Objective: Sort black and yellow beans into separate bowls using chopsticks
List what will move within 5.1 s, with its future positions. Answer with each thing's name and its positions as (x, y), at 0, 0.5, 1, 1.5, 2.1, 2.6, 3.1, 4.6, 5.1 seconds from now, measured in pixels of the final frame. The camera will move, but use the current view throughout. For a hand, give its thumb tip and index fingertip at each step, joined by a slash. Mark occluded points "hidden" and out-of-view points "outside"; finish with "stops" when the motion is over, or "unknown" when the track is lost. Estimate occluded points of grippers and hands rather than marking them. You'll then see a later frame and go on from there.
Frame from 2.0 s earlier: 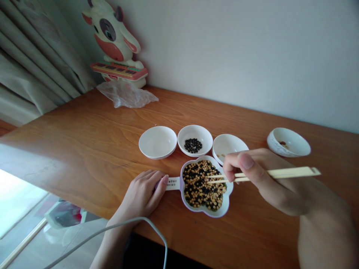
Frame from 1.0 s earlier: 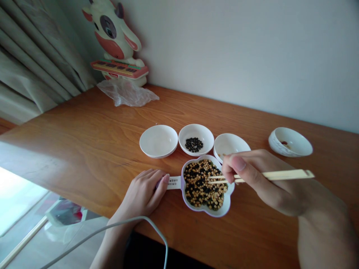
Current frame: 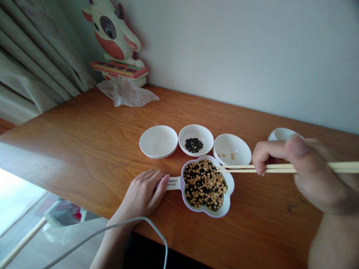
pair of wooden chopsticks: (286, 168) (313, 155) (328, 154) (306, 151) (294, 170) (258, 172) (265, 172) (319, 160) (266, 168)
right hand: (288, 145)/(261, 174) (324, 125)/(284, 159) (318, 127)/(281, 158) (288, 132)/(272, 156) (280, 149)/(259, 180) (236, 158)/(241, 180) (242, 158)/(240, 181) (328, 132)/(278, 165) (245, 153)/(238, 176)

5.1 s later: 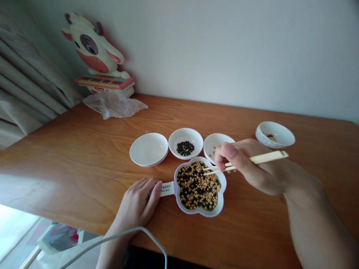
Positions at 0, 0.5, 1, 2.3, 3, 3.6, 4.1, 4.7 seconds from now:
pair of wooden chopsticks: (243, 163) (237, 164) (237, 164) (234, 166) (232, 168) (230, 169) (230, 170) (232, 175)
right hand: (222, 152)/(223, 173) (215, 155)/(222, 174) (215, 155)/(222, 175) (214, 155)/(220, 175) (212, 158)/(217, 177) (210, 160)/(217, 178) (208, 159)/(215, 179) (213, 163)/(218, 186)

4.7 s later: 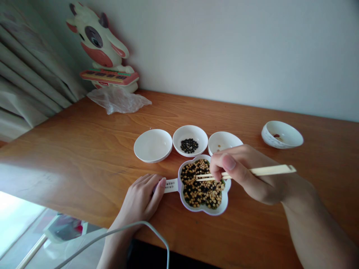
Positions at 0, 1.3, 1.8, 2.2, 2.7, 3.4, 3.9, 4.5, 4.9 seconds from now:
pair of wooden chopsticks: (242, 174) (236, 175) (268, 164) (254, 166) (252, 165) (294, 146) (275, 161) (258, 163) (251, 165)
right hand: (224, 161)/(226, 185) (214, 164)/(220, 185) (244, 148)/(242, 178) (232, 154)/(234, 179) (227, 155)/(231, 179) (305, 117)/(273, 152) (253, 145)/(248, 176) (232, 151)/(233, 174) (225, 156)/(231, 178)

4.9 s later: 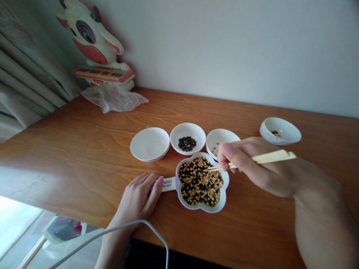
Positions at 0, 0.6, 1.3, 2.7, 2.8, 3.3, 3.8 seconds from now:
pair of wooden chopsticks: (248, 162) (245, 163) (288, 144) (252, 157) (252, 157) (283, 151) (300, 142)
right hand: (222, 153)/(229, 175) (219, 153)/(226, 173) (280, 120)/(259, 152) (228, 148)/(234, 170) (227, 148)/(234, 170) (266, 132)/(255, 164) (303, 111)/(272, 150)

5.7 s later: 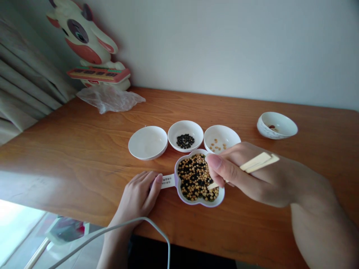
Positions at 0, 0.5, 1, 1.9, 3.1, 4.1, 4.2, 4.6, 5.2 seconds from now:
pair of wooden chopsticks: (241, 171) (245, 171) (249, 170) (238, 169) (282, 147) (246, 151) (250, 150) (285, 140) (291, 137)
right hand: (211, 168)/(228, 188) (214, 165)/(230, 189) (215, 165)/(231, 191) (207, 164)/(224, 184) (253, 133)/(251, 162) (222, 143)/(230, 163) (224, 142)/(232, 163) (270, 111)/(258, 152) (273, 115)/(260, 149)

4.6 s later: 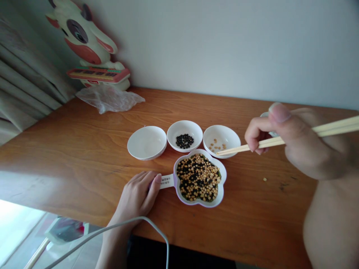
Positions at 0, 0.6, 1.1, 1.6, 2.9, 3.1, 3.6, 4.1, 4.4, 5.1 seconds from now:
pair of wooden chopsticks: (283, 140) (290, 136) (248, 153) (246, 152) (302, 174) (275, 209) (258, 231) (256, 227) (253, 224) (247, 222)
left hand: (160, 179)/(156, 189) (159, 178)/(157, 189) (160, 178)/(156, 189) (160, 178)/(156, 189) (160, 177)/(157, 189) (160, 178)/(157, 189) (159, 179)/(160, 184) (165, 190)/(167, 181) (163, 194)/(169, 186) (167, 195)/(158, 191)
right hand: (268, 110)/(257, 152) (271, 114)/(259, 149) (228, 141)/(234, 167) (224, 140)/(231, 165) outside/(277, 175) (335, 205)/(263, 204) (313, 239)/(251, 224) (305, 233)/(247, 217) (300, 229)/(244, 216) (294, 228)/(239, 217)

